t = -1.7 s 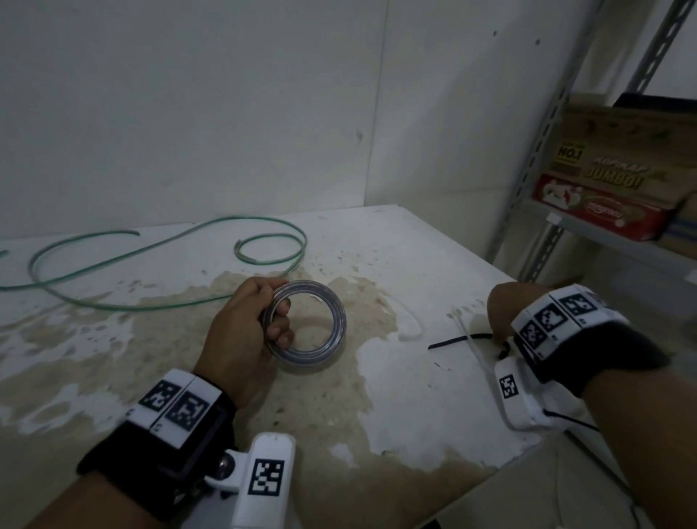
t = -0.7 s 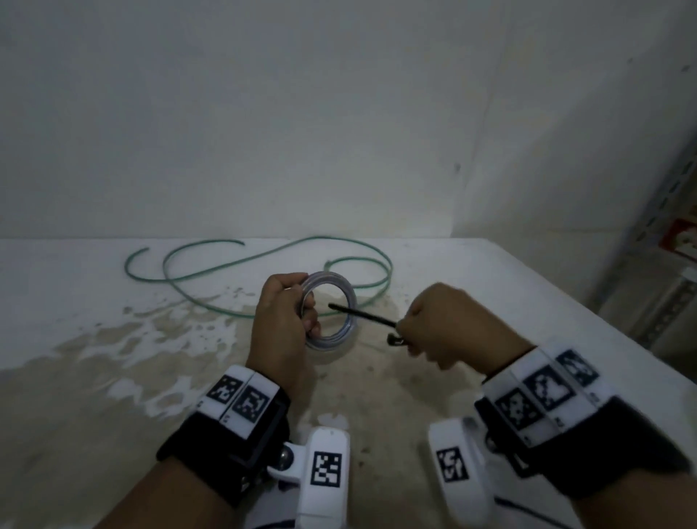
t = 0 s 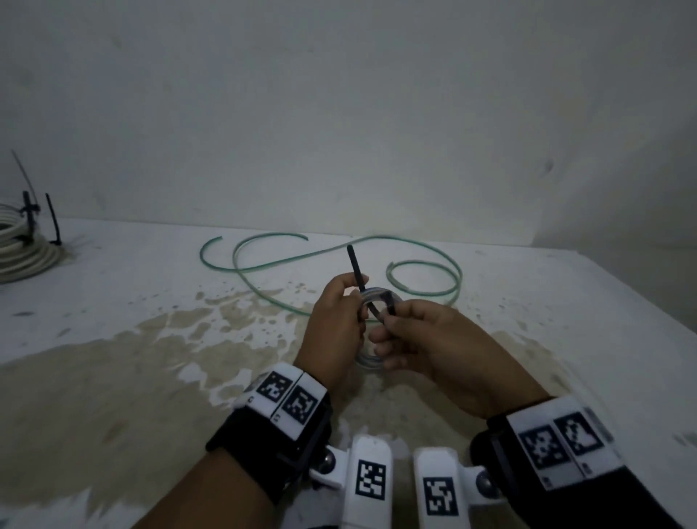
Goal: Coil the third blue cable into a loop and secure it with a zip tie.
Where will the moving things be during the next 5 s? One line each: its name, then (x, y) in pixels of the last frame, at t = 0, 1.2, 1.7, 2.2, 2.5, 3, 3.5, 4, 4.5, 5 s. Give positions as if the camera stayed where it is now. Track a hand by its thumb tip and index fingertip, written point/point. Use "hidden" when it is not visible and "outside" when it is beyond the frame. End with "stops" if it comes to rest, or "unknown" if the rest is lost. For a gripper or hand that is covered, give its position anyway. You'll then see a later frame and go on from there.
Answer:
blue-grey coiled cable: (376, 325) (390, 371) (391, 373) (391, 374) (398, 367) (408, 364) (414, 359) (410, 352) (412, 345) (416, 359)
black zip tie: (364, 292) (404, 290) (403, 294) (405, 310) (406, 298) (409, 302) (422, 294) (425, 289) (433, 285) (425, 286)
left hand: (356, 295)/(373, 283) (382, 301)/(403, 292) (380, 304)/(399, 292) (385, 308)/(404, 300) (388, 298)/(392, 322) (400, 300)/(405, 321) (409, 305)/(415, 331) (404, 297)/(416, 296) (410, 302)/(414, 307) (395, 294)/(411, 298)
right hand: (385, 319)/(373, 321) (419, 292)/(410, 274) (415, 298)/(409, 279) (413, 296)/(407, 296) (415, 290)/(412, 288) (413, 292)/(411, 288) (416, 291)/(414, 297) (415, 291)/(408, 287) (456, 269)/(442, 270) (425, 292)/(410, 295)

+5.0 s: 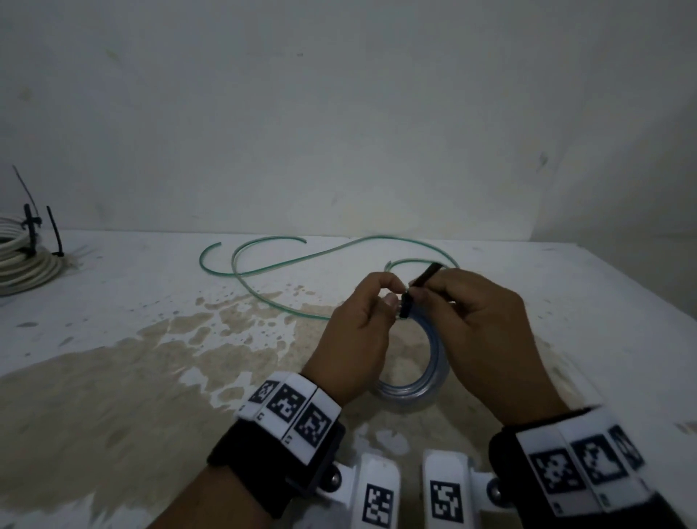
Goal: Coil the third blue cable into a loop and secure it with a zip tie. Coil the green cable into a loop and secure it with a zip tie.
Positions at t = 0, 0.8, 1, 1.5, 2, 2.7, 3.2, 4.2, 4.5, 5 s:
blue-grey coiled cable: (412, 354) (407, 370) (382, 354) (169, 404) outside outside outside outside outside outside
black zip tie: (418, 282) (417, 290) (400, 280) (44, 311) outside outside outside outside outside outside
left hand: (390, 292)/(406, 295) (394, 303)/(396, 300) (365, 309)/(376, 313) (127, 332)/(141, 325) outside outside outside outside outside outside
right hand: (418, 288)/(403, 292) (407, 301)/(397, 308) (394, 295)/(383, 306) (124, 327)/(140, 317) outside outside outside outside outside (21, 293)/(65, 318)

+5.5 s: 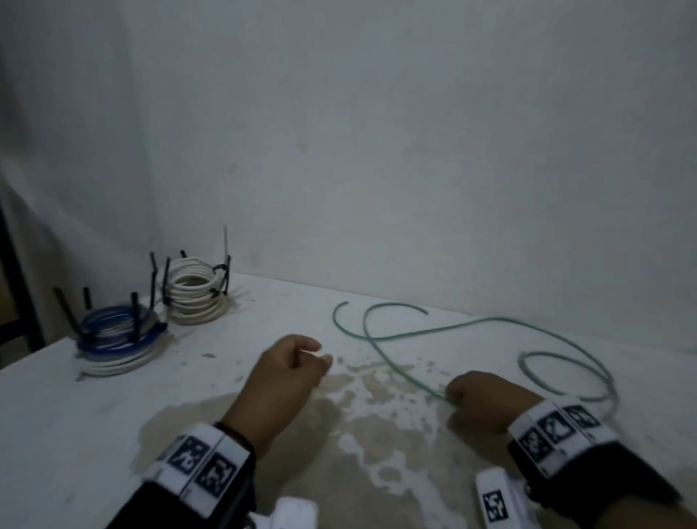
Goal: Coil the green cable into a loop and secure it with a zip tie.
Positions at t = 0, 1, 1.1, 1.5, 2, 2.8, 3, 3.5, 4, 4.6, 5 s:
green cable: (436, 393) (584, 233) (603, 244) (435, 305) (392, 387) (420, 363) (414, 354) (414, 323) (345, 267) (362, 315) (401, 399)
left hand: (326, 354)/(323, 352) (498, 374)/(493, 398) (489, 363)/(463, 394) (391, 221)/(416, 228) (369, 287)/(390, 293) (420, 315)/(439, 347) (414, 295)/(442, 327) (398, 268)/(425, 301) (231, 235)/(245, 246) (267, 274)/(268, 290) (346, 300)/(360, 311)
right hand: (448, 416)/(451, 408) outside outside (509, 344)/(538, 380) (471, 440)/(466, 427) (483, 303)/(464, 317) (457, 313)/(443, 340) (469, 299)/(452, 310) (472, 370)/(439, 353) (484, 363)/(475, 370) (454, 380)/(460, 416)

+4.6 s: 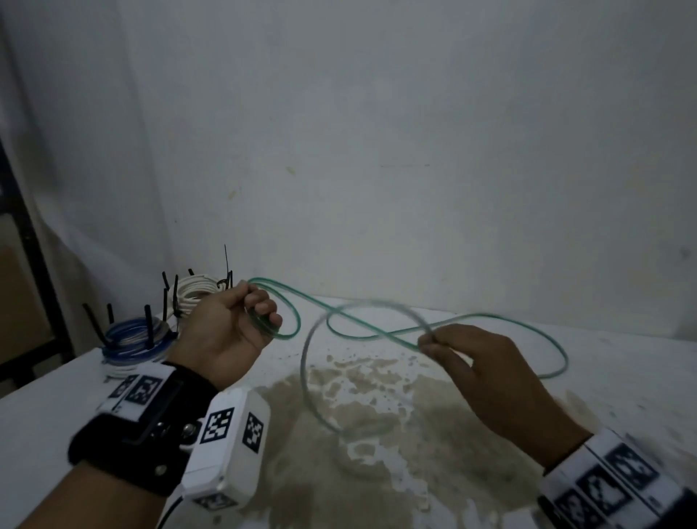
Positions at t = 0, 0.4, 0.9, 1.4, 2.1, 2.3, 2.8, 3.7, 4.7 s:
green cable: (338, 313) (373, 384) (401, 356) (432, 404) (418, 410) (435, 409) (501, 320) (488, 406) (472, 430)
left hand: (248, 281)/(247, 292) (312, 298)/(321, 306) (401, 335)/(404, 366) (418, 355)/(427, 396) (386, 319)/(398, 300) (408, 310)/(413, 300) (449, 390)/(465, 393) (432, 359)/(453, 361) (455, 382)/(463, 401)
right hand: (420, 342)/(417, 349) (395, 356)/(399, 385) (394, 338)/(393, 365) (430, 321)/(436, 358) (419, 332)/(400, 333) (425, 324)/(409, 335) (554, 301)/(529, 301) (511, 384)/(492, 386) (543, 383)/(530, 378)

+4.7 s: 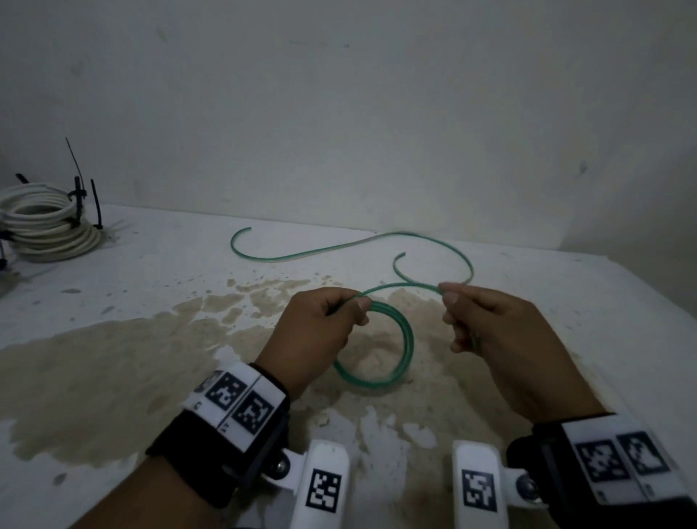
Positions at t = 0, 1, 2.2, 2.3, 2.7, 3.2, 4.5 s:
green cable: (376, 342) (423, 344) (475, 370) (475, 368) (431, 331) (416, 323) (420, 366)
white zip tie: hidden hidden hidden hidden (527, 291) (439, 314) (439, 295)
left hand: (362, 296)/(370, 314) (387, 275)/(412, 284) (442, 319)/(469, 319) (440, 318)/(467, 317) (394, 297)/(414, 287) (376, 281)/(393, 292) (419, 305)/(432, 298)
right hand: (449, 289)/(438, 285) (436, 293)/(409, 275) (610, 440)/(620, 432) (610, 415)/(619, 409) (541, 279)/(533, 290) (440, 295)/(434, 304) (454, 291)/(446, 279)

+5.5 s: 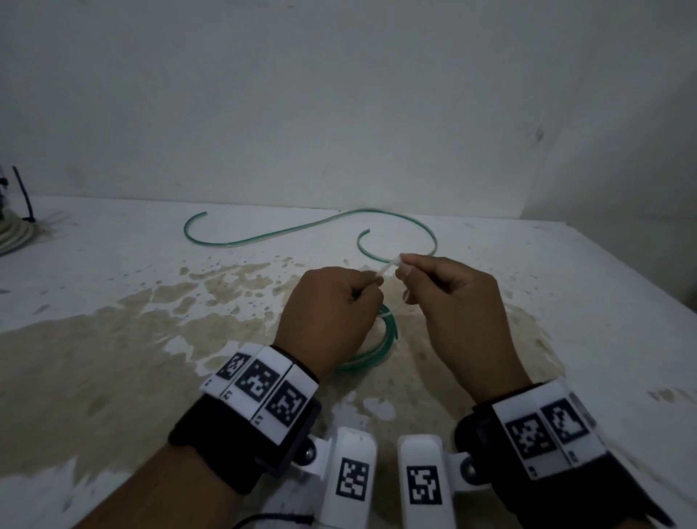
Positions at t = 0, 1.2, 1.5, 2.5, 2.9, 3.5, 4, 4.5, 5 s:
green cable: (372, 340) (391, 340) (399, 334) (392, 340) (403, 341) (399, 351) (267, 276) outside outside
white zip tie: (391, 267) (400, 275) (405, 275) (405, 271) (427, 262) (420, 270) (213, 232) outside outside
left hand: (370, 278)/(377, 282) (389, 282)/(391, 305) (397, 283)/(405, 301) (402, 268)/(401, 274) (396, 287)/(402, 287) (406, 290)/(408, 297) (225, 232)/(241, 225) outside outside
right hand: (404, 262)/(395, 253) (401, 268)/(400, 269) (396, 276)/(393, 292) (406, 269)/(392, 272) (441, 243)/(423, 256) (433, 246)/(414, 257) (288, 276)/(284, 280) outside outside

